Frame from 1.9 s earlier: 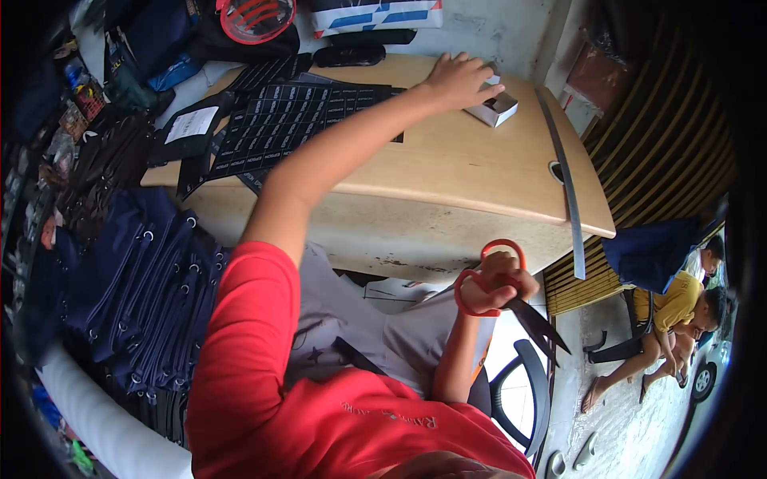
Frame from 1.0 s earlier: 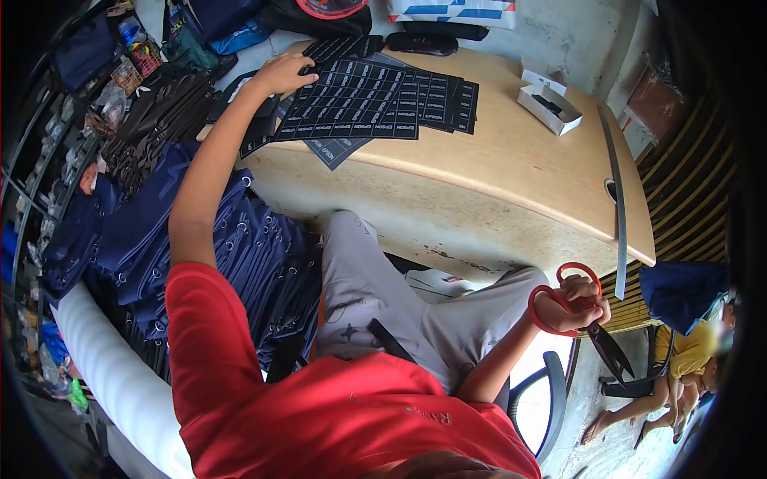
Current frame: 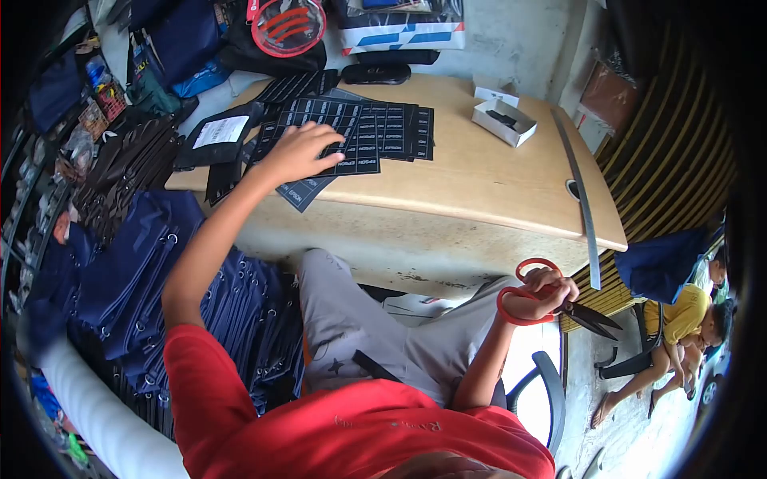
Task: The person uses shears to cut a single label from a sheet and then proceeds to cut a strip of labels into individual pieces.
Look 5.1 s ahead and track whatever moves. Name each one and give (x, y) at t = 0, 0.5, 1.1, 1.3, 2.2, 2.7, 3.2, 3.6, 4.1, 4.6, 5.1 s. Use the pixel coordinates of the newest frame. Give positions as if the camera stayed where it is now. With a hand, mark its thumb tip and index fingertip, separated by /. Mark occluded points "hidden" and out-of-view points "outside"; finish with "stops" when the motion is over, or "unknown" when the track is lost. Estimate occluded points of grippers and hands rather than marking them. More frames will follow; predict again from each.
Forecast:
red-handled shears: (555, 303) (568, 316) (569, 312) (579, 322) (571, 302) (561, 286) (521, 265) (521, 266) (527, 267) (486, 337) (458, 369)
black EPSON label sheet: (324, 119) (324, 119) (325, 130) (347, 121) (426, 144) (465, 179) (477, 200) (478, 201) (484, 193) (462, 193) (464, 186)
left hand: (338, 159)/(338, 141) (382, 126)/(384, 111) (315, 145)/(319, 138) (319, 78)/(325, 73) (386, 174)/(399, 155) (426, 217)/(449, 193) (422, 230)/(455, 216) (427, 230)/(463, 224) (440, 232)/(471, 219) (466, 231)/(475, 249) (466, 211)/(472, 231)
right hand: (569, 287)/(562, 280) (583, 301)/(575, 291) (583, 294)/(577, 290) (592, 304)/(587, 300) (580, 283)/(575, 281) (559, 262)/(554, 262) (504, 241)/(505, 243) (500, 242)/(506, 242) (519, 243)/(512, 245) (476, 321)/(469, 329) (435, 370)/(437, 364)

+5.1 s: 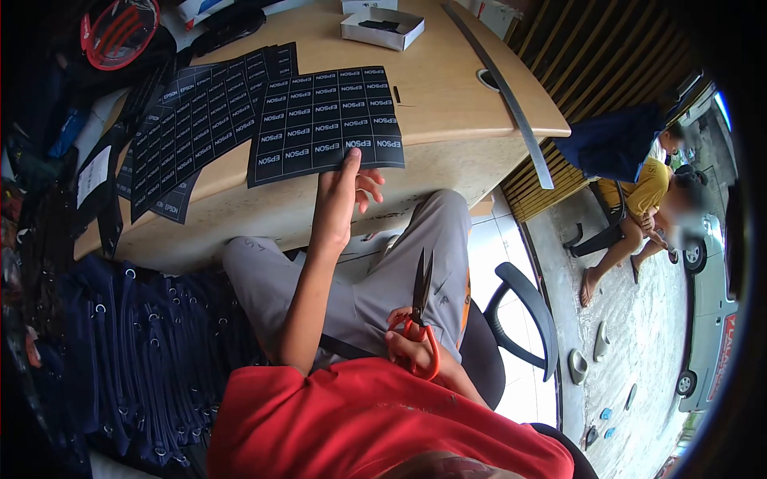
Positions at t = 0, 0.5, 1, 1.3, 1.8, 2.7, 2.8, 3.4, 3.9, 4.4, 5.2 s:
red-handled shears: (417, 321) (389, 313) (371, 321) (406, 297) (416, 259) (394, 241) (392, 237) (389, 224) (392, 221) stops
black EPSON label sheet: (327, 123) (312, 121) (309, 120) (312, 118) (320, 123) (324, 131) (327, 132) (324, 133) (328, 137) stops
left hand: (354, 146)/(372, 166) (346, 145)/(355, 178) (345, 145)/(357, 174) (352, 144)/(357, 179) (361, 147)/(372, 172) (370, 153)/(373, 164) (371, 156)/(375, 160) (375, 160)/(378, 171) stops
right hand: (392, 332)/(393, 321) (366, 331)/(368, 317) (365, 338)/(368, 319) (404, 295)/(397, 302) (420, 255)/(395, 254) (398, 238)/(386, 248) (395, 231)/(383, 244) (389, 217)/(380, 236) (391, 216)/(382, 235) (394, 217)/(385, 237) (393, 219)/(385, 241)

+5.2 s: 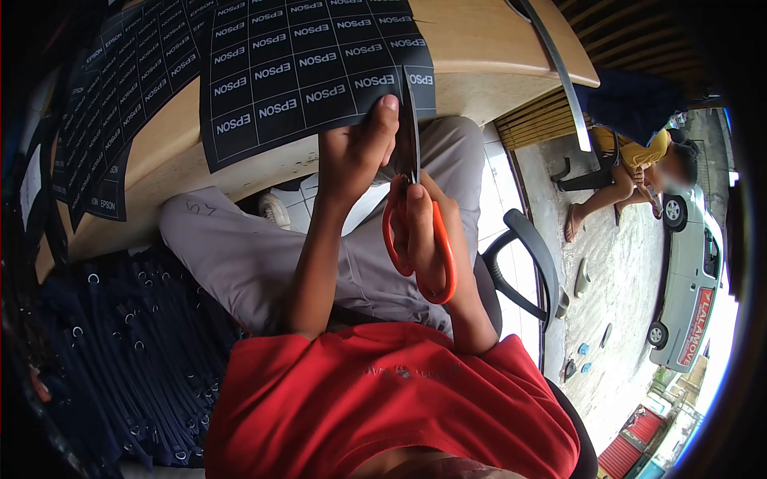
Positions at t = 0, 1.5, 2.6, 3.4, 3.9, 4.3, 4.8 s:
red-handled shears: (413, 186) (409, 186) (404, 187) (405, 185) (414, 205) (421, 211) (420, 204)
black EPSON label sheet: (312, 65) (303, 66) (300, 66) (297, 66) (309, 70) (328, 69) (325, 69)
left hand: (394, 99)/(394, 114) (389, 99)/(389, 114) (387, 99)/(386, 116) (382, 97)/(383, 112) (376, 98)/(382, 101) (386, 109)/(384, 136) (387, 110)/(386, 135)
right hand: (414, 183)/(396, 207) (408, 185)/(393, 209) (403, 186)/(389, 210) (420, 180)/(390, 207) (429, 202)/(400, 220) (426, 210)/(414, 228) (424, 203)/(417, 229)

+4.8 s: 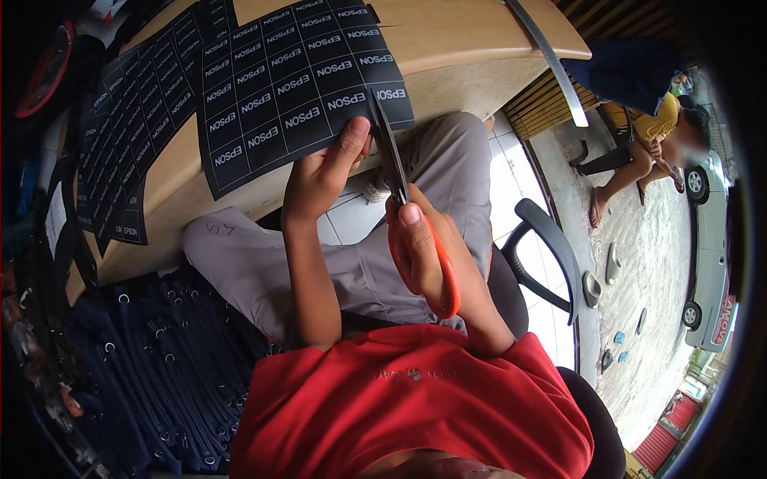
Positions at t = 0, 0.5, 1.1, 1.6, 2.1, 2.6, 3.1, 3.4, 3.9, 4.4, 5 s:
red-handled shears: (404, 204) (398, 186) (393, 167) (388, 169) stops
black EPSON label sheet: (297, 91) (295, 90) (290, 90) (281, 94) (279, 93) (275, 94) (274, 96) (273, 97) stops
left hand: (360, 118)/(366, 142) (362, 124)/(364, 147) (365, 127)/(368, 145) (359, 130)/(365, 143) (359, 134)/(367, 142) (356, 134)/(364, 145) stops
right hand: (403, 202)/(408, 229) (398, 184)/(398, 214) (393, 163)/(388, 196) (389, 163)/(383, 198) (386, 160)/(381, 198) (385, 165)/(380, 198) (384, 165)/(377, 197) (385, 164)/(378, 197) (382, 165)/(374, 197) stops

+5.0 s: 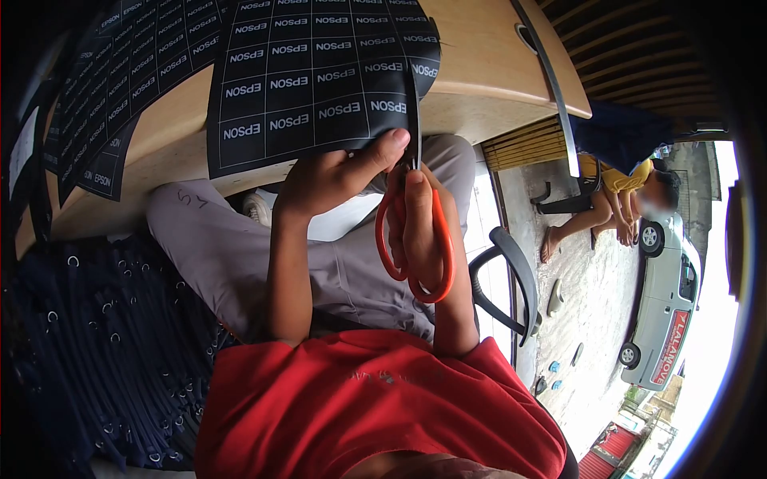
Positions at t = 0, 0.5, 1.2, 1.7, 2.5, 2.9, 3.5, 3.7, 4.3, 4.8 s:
red-handled shears: (415, 177) (414, 180) (415, 182) (415, 180) (433, 205) (434, 198) (411, 189) (409, 181) (420, 176) (423, 178)
black EPSON label sheet: (321, 68) (319, 72) (309, 76) (306, 74) (314, 54) (322, 58) (321, 62) (330, 67) (354, 81) (351, 87)
left hand: (399, 138)/(394, 142) (400, 139)/(392, 151) (399, 143)/(388, 150) (395, 140)/(384, 151) (362, 106)/(352, 134) (372, 115)/(360, 139) (366, 129)/(359, 149) (375, 135)/(368, 152) (406, 150)/(397, 165) (402, 164)/(400, 159)
right hand: (418, 170)/(391, 196) (418, 174)/(396, 203) (421, 174)/(396, 206) (424, 171)/(395, 201) (460, 198)/(412, 217) (457, 185)/(419, 220) (432, 176)/(398, 217) (429, 169)/(393, 214) (440, 156)/(395, 193) (435, 158)/(408, 227)

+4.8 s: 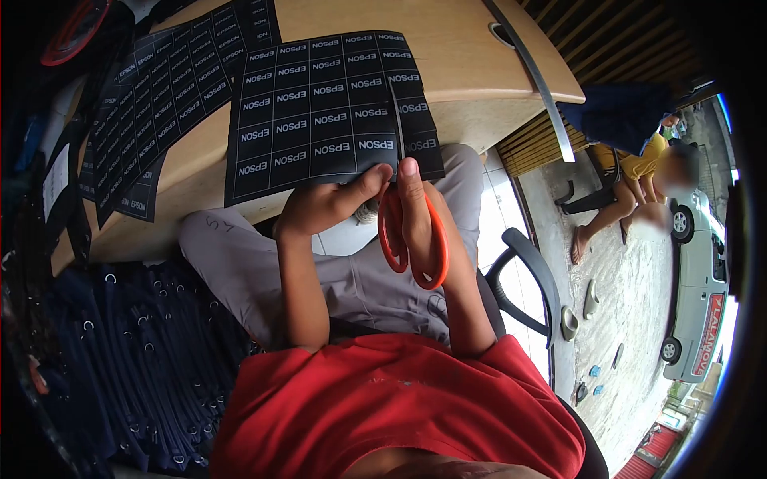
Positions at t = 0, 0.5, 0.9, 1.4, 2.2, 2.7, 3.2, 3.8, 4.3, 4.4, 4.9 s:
red-handled shears: (404, 182) (405, 187) (407, 190) (405, 196) (406, 204) (405, 207) (406, 207) (421, 207) (413, 210) stops
black EPSON label sheet: (330, 114) (322, 121) (318, 123) (308, 125) (302, 129) (302, 130) (301, 131) (301, 133) (301, 138) (300, 137) (294, 138)
left hand: (382, 172)/(382, 169) (388, 183)/(390, 168) (391, 188)/(390, 176) (390, 193)/(387, 182) (382, 199)/(379, 183) (383, 201)/(378, 183) (382, 200)/(377, 182) (385, 204)/(377, 178) (381, 195)/(380, 178) (379, 196)/(378, 180) (374, 196)/(368, 185)
right hand: (410, 163)/(399, 229) (421, 160)/(400, 231) (421, 162)/(402, 231) (414, 170)/(400, 229) (406, 177)/(393, 213) (404, 180)/(395, 213) (404, 178)/(396, 221) (399, 220)/(408, 191) (393, 221)/(399, 194) (392, 220)/(396, 197) (394, 213)/(397, 202)

